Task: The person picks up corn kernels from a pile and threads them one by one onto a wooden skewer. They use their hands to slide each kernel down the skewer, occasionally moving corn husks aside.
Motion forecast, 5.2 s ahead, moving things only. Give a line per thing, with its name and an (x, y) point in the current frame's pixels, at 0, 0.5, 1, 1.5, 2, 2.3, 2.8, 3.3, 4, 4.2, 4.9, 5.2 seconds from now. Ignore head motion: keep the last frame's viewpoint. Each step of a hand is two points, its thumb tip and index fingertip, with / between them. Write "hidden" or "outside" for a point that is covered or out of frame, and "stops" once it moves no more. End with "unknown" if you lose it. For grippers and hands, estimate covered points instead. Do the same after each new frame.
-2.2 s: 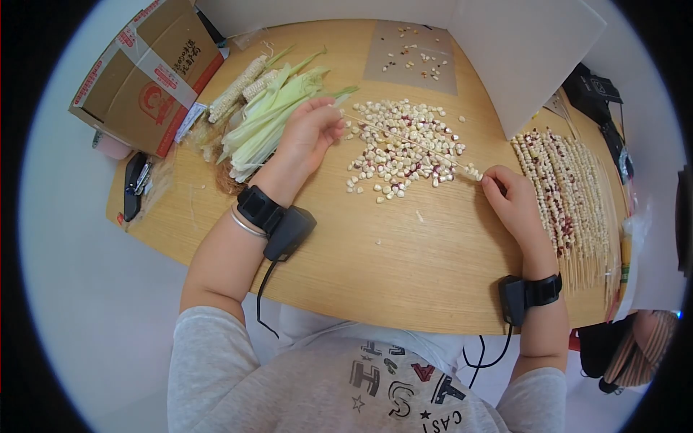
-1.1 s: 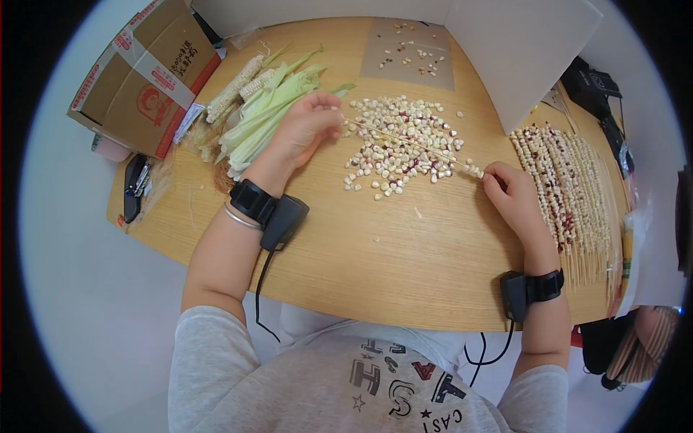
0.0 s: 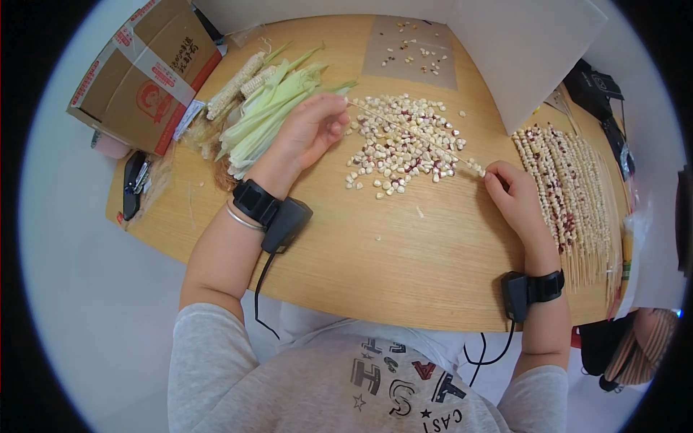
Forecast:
wooden skewer with corn kernels: (420, 137) (421, 138) (421, 139) (417, 135) (415, 132) (412, 134) (373, 146) (376, 147) (417, 120) stops
white corn kernel: (349, 102) (350, 100) (349, 99) (346, 98) (341, 97) (347, 97) (431, 184) (435, 180) (463, 158) stops
left hand: (342, 101)/(341, 102) (346, 104)/(343, 106) (346, 103)/(345, 104) (337, 99)/(346, 106) (336, 95)/(350, 100) (343, 97)/(355, 98) (423, 182)/(426, 182) (422, 185)/(425, 180) (381, 180)/(394, 182) (392, 230)/(391, 240) (368, 134)/(376, 128) (370, 147)/(372, 137)
right hand: (489, 176)/(489, 177) (490, 179)/(489, 178) (489, 179)/(489, 179) (486, 176)/(485, 176) (485, 175)/(486, 172) (482, 178)/(483, 177) (452, 201)/(452, 199) (456, 197)/(455, 195) (480, 175)/(480, 176) stops

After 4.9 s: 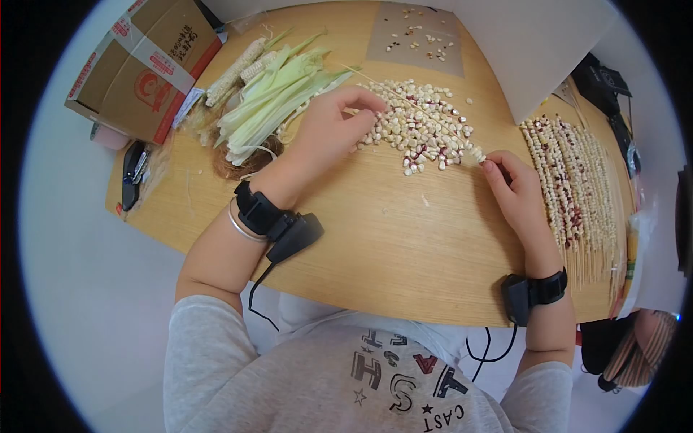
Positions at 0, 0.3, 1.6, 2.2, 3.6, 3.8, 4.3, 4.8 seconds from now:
left hand: (371, 118)/(380, 112) (373, 132)/(375, 122) (382, 128)/(374, 126) (351, 107)/(354, 92) (333, 86)/(341, 83) stops

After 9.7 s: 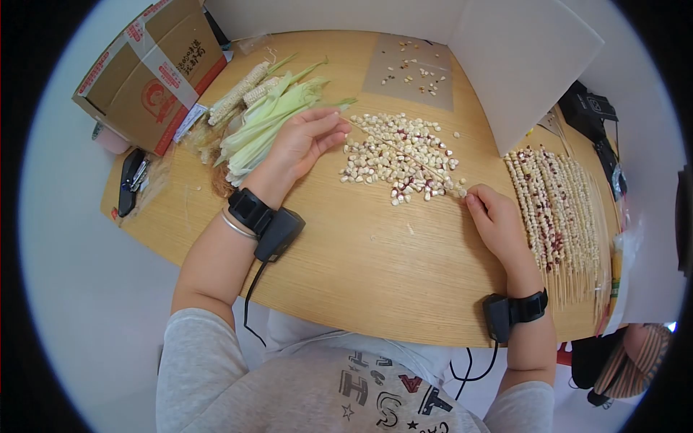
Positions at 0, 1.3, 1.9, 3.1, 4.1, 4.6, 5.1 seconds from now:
wooden skewer with corn kernels: (406, 155) (407, 154) (403, 154) (422, 144) (410, 150) (410, 152) (405, 149)
white corn kernel: (340, 115) (341, 112) (353, 125) hidden hidden hidden hidden
pale corn kernel: hidden hidden hidden hidden hidden (371, 162) (348, 129)
left hand: (333, 115)/(338, 113) (333, 115)/(337, 110) (345, 126)/(352, 119) (395, 173)/(392, 171) (368, 159)/(368, 151) (371, 166)/(378, 159) (348, 132)/(355, 127)

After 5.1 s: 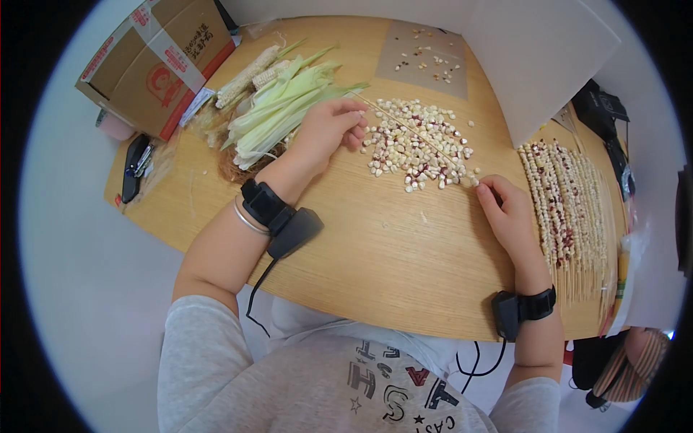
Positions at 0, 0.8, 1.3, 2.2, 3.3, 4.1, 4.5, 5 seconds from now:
left hand: (362, 116)/(369, 112) (352, 128)/(355, 123) (365, 151)/(356, 147) (342, 101)/(346, 96) (371, 132)/(368, 128) (377, 136)/(376, 128) (347, 100)/(351, 96) (343, 97)/(352, 94)

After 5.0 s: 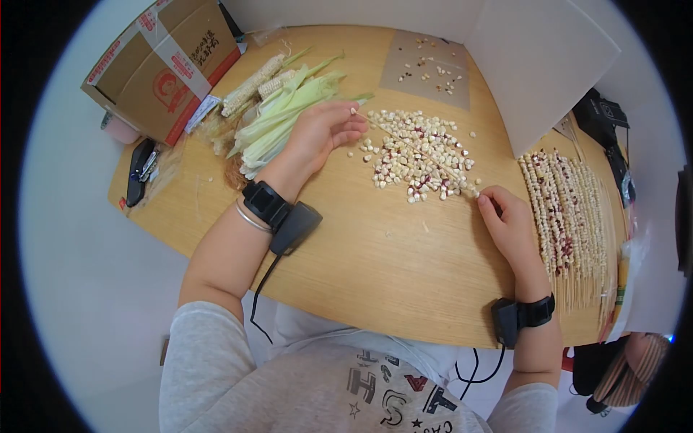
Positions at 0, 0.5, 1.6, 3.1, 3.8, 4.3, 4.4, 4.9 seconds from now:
wooden skewer with corn kernels: (419, 153) (419, 153) (418, 153) (421, 153) (423, 148) (422, 150) (422, 151) (384, 157)
white corn kernel: (353, 110) (353, 110) (352, 112) (356, 112) (357, 103) (369, 111) (376, 117) (433, 197)
left hand: (347, 108)/(357, 105) (348, 110)/(354, 106) (346, 110)/(354, 109) (351, 112)/(356, 108) (352, 104)/(356, 105) (364, 112)/(366, 112) (372, 120)/(374, 119) (430, 199)/(430, 197)
right hand: (482, 199)/(483, 199) (482, 200)/(483, 199) (481, 200)/(482, 199) (483, 199)/(484, 199) (483, 199)/(483, 199) (483, 201)/(484, 201) (482, 201)/(483, 201) (457, 221)/(457, 220)

